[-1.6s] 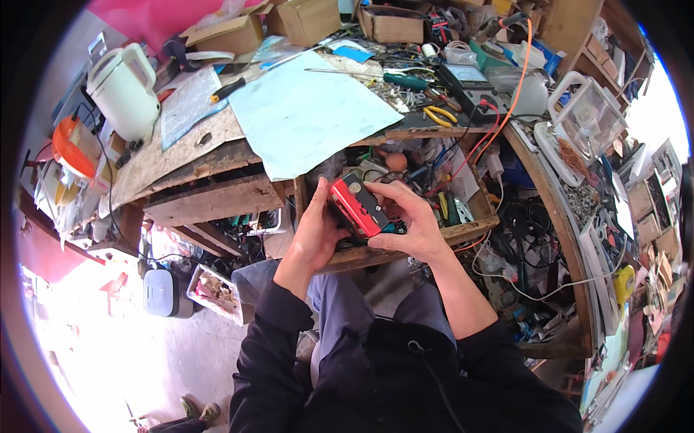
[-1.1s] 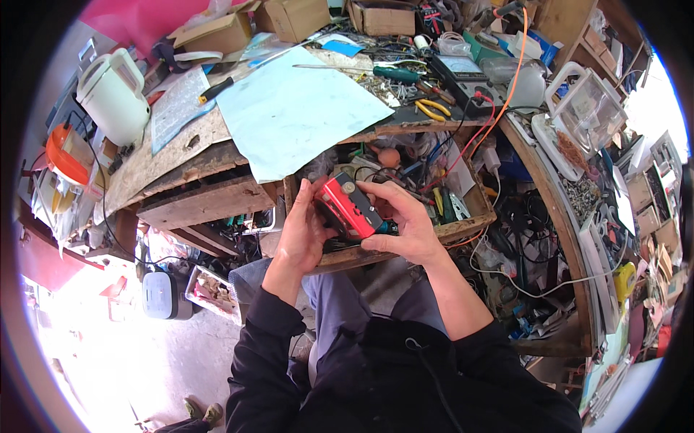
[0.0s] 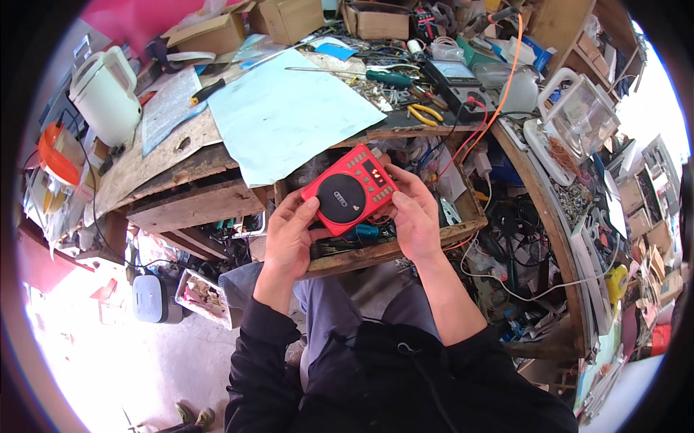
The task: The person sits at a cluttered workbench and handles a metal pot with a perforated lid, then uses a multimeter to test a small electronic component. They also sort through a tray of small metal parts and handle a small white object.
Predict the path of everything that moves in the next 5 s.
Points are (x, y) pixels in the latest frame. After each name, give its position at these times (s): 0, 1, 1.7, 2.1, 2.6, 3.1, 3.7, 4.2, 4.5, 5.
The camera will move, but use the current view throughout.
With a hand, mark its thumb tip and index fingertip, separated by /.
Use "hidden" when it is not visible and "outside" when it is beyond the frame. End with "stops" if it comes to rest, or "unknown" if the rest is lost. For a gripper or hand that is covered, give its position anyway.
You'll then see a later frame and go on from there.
red portable radio: (348, 191) (352, 190) (355, 202) (355, 203) (354, 204) (349, 199) (348, 202) (349, 206) (345, 202) (337, 203)
left hand: (314, 197)/(320, 188) (320, 202)/(322, 190) (342, 229)/(337, 194) (342, 231)/(336, 193) (342, 229)/(338, 199) (339, 226)/(334, 188) (340, 228)/(333, 186) (335, 217)/(338, 189) (326, 212)/(332, 187) (315, 207)/(336, 191)
right hand: (397, 195)/(388, 166) (402, 188)/(394, 165) (388, 195)/(384, 171) (384, 203)/(382, 173) (386, 198)/(383, 174) (376, 215)/(377, 173) (375, 221)/(377, 177) (393, 199)/(381, 172) (388, 203)/(374, 185) (362, 209)/(362, 187)

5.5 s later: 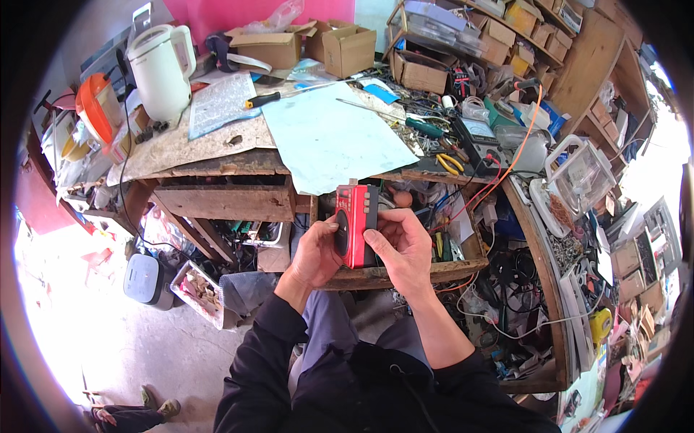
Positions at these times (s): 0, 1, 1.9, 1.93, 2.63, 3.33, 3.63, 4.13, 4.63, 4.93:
red portable radio: (356, 225) (287, 225) (308, 220) stops
left hand: (332, 223)/(356, 210) (274, 236)/(271, 218) (296, 229)/(290, 208) (298, 227)/(291, 207) (281, 225)/(291, 213) (283, 226)/(291, 213) (283, 225)/(289, 215) (284, 226)/(288, 219) (282, 225)/(292, 214) (281, 226)/(292, 215)
right hand: (366, 232)/(375, 216) (315, 229)/(309, 217) (334, 227)/(327, 213) (335, 226)/(328, 212) (327, 231)/(325, 211) stops

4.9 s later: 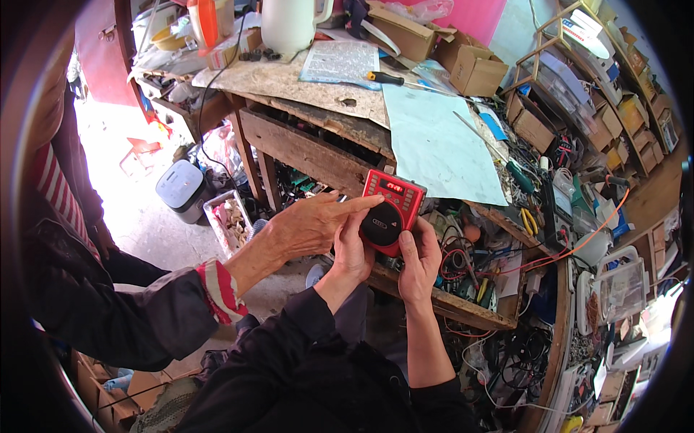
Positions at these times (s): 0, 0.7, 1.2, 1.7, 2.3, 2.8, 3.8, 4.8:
red portable radio: (387, 211) (390, 212) (391, 211) (393, 212) (397, 212) (405, 211) (412, 222) (413, 224)
left hand: (362, 204)/(375, 198) (365, 205)/(374, 197) (367, 205)/(374, 195) (366, 203)/(376, 197) (383, 202)/(387, 194) (393, 200)/(396, 194) (403, 208)/(406, 206) (404, 209)/(406, 206)

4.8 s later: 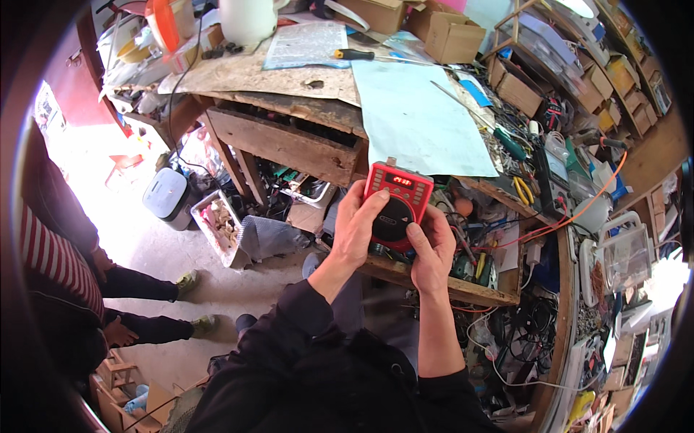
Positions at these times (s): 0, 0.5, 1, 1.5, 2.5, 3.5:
left hand: (382, 191)/(385, 187) (378, 192)/(383, 187) (376, 191)/(381, 187) (377, 192)/(382, 187) (376, 193)/(381, 189) (398, 203)/(391, 188)
right hand: (410, 226)/(416, 201) (406, 226)/(413, 201) (404, 227)/(413, 201) (406, 227)/(413, 201) (405, 226)/(412, 201) (419, 209)/(416, 198)

